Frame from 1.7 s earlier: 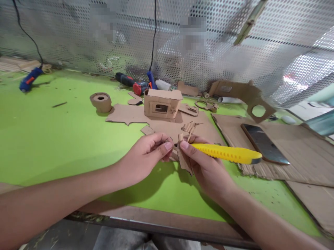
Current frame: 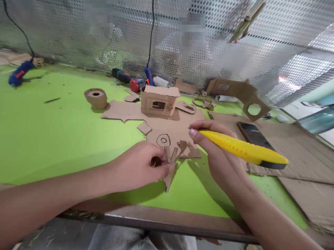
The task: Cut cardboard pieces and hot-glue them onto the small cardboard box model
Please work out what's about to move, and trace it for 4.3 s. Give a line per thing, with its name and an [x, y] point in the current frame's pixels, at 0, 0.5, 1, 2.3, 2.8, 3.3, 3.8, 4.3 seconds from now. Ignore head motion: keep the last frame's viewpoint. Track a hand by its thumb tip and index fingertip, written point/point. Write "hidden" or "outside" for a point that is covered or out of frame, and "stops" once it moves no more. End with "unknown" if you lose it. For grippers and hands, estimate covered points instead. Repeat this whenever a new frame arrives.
yellow utility knife: [239, 148] [233, 149] [196, 144] [191, 148] [198, 149] [194, 147] [204, 148] [198, 146]
pointed cardboard scrap: [172, 162] [167, 168] [167, 171] [168, 163] [168, 165] [168, 164] [170, 163] [173, 165]
left hand: [169, 166]/[158, 175] [164, 168]/[151, 175] [168, 168]/[153, 176] [161, 171]/[163, 181] [157, 179]/[163, 184] [159, 174]/[161, 183] [158, 175]/[161, 182] [157, 168]/[156, 172]
right hand: [190, 130]/[192, 126] [202, 133]/[183, 148] [174, 152]/[170, 159] [175, 153]/[170, 161] [177, 154]/[170, 159] [176, 154]/[167, 159] [179, 152]/[174, 157] [185, 134]/[181, 131]

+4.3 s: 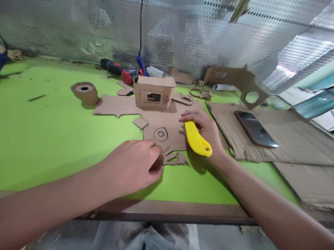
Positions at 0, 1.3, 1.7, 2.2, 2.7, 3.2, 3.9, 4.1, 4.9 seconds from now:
yellow utility knife: [196, 138] hidden [183, 118] stops
pointed cardboard scrap: [171, 158] [166, 131] [167, 132] [171, 129] [136, 93] [129, 103] [123, 114] stops
small cardboard square: [140, 123] [140, 123] [140, 123] [140, 123] [140, 123] [138, 122] [160, 130] [159, 132] [158, 131]
tiny cardboard strip: hidden hidden hidden hidden [188, 116] [185, 124] [166, 131] [164, 132] [164, 135]
left hand: [155, 163]/[155, 166] [166, 141]/[155, 147] [165, 140]/[159, 147] [169, 138]/[157, 146] [132, 98]/[130, 103] [142, 123]/[144, 121] [161, 133]/[168, 121] [163, 139]/[170, 127] [167, 134]/[164, 121]
right hand: [182, 126]/[179, 123] [167, 133]/[169, 124] [169, 137]/[170, 137] [169, 133]/[171, 130] [189, 113]/[191, 113] [182, 116]/[183, 106] [167, 133]/[166, 132] [168, 134]/[163, 134] [166, 135]/[162, 134]

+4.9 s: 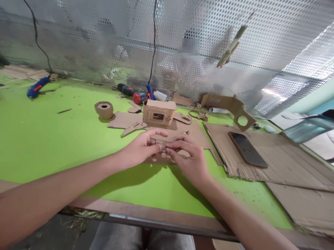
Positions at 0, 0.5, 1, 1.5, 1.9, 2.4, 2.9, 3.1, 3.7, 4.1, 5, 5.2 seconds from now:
small cardboard square: [161, 144] [161, 143] [164, 140] [178, 93] [181, 90] [175, 95] [173, 98] stops
tiny cardboard strip: [166, 148] [164, 150] [169, 146] hidden hidden hidden hidden hidden hidden [195, 93] [174, 107] [173, 107]
left hand: [168, 147]/[167, 136] [166, 147]/[166, 137] [166, 141]/[166, 137] [164, 95]/[167, 93] [171, 112]/[171, 102] [168, 115]/[167, 101] [171, 110]/[172, 106] [171, 110]/[170, 105] [171, 111]/[172, 108] [170, 111]/[171, 109] [168, 112]/[170, 108] [168, 112]/[169, 106]
right hand: [168, 148]/[165, 147] [164, 151]/[162, 147] [167, 149]/[166, 143] [180, 102]/[181, 100] [183, 101]/[183, 98] [178, 105]/[176, 103] [175, 108]/[174, 107] [175, 106]/[174, 108] [176, 105]/[174, 108] [198, 90]/[193, 90] [176, 106]/[174, 107] [176, 107]/[173, 108]

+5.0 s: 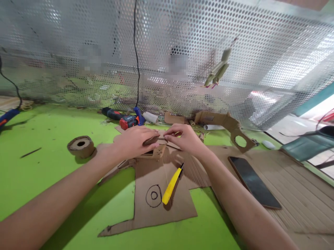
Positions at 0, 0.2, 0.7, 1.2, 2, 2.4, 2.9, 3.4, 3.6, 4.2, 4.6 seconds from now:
blue hot glue gun: [139, 116] [139, 116] [139, 116] [139, 116] [139, 116] [139, 116] [139, 116] [138, 116] [139, 110] [166, 78] [173, 96]
small cardboard square: [161, 136] [160, 137] [161, 135] [162, 135] [162, 136] [157, 128] [154, 134] stops
left hand: [157, 144]/[159, 136] [157, 144]/[158, 136] [157, 144]/[156, 139] [157, 144]/[156, 139] [158, 146]/[157, 139] [152, 139]/[154, 131] [152, 142]/[151, 139] [150, 136]/[151, 139] [150, 136]/[150, 140] [149, 137]/[149, 141] [150, 137]/[152, 139]
right hand: [166, 136]/[162, 138] [165, 137]/[162, 139] [165, 133]/[160, 135] [170, 134]/[161, 135] [172, 132]/[164, 131] [202, 113]/[201, 106] [149, 108]/[151, 106] [136, 117]/[138, 113] [138, 113]/[143, 109] [168, 76]/[178, 78] [186, 86]/[173, 80]

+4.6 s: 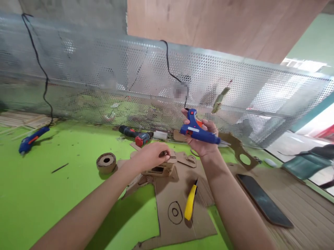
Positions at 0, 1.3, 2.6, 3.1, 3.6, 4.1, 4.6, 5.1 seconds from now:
blue hot glue gun: [198, 131] [219, 142] [178, 134] [181, 132] [181, 136] [183, 135] [184, 138] [184, 138]
left hand: [167, 156]/[169, 157] [169, 156]/[170, 158] [169, 130]/[164, 130] [169, 132]/[170, 132] [168, 132]/[165, 128] [170, 155]/[170, 155] stops
right hand: [202, 120]/[190, 113] [223, 137]/[215, 113] [178, 130]/[178, 118] [180, 118]/[182, 125] [183, 118]/[188, 130] [186, 117]/[188, 127] [186, 120]/[188, 130] [186, 120]/[187, 130]

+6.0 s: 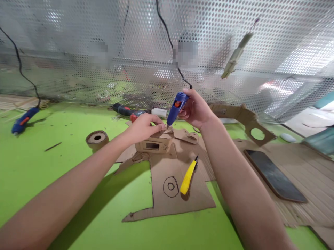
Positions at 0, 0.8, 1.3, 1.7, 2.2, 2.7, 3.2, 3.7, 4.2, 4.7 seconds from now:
right hand: [180, 86]/[182, 101] [178, 88]/[183, 100] [177, 89]/[182, 100] [177, 89]/[182, 100] [175, 90]/[179, 101] [174, 90]/[179, 101] [175, 90]/[180, 100] [176, 89]/[182, 101] [177, 89]/[184, 101] [179, 90]/[186, 100]

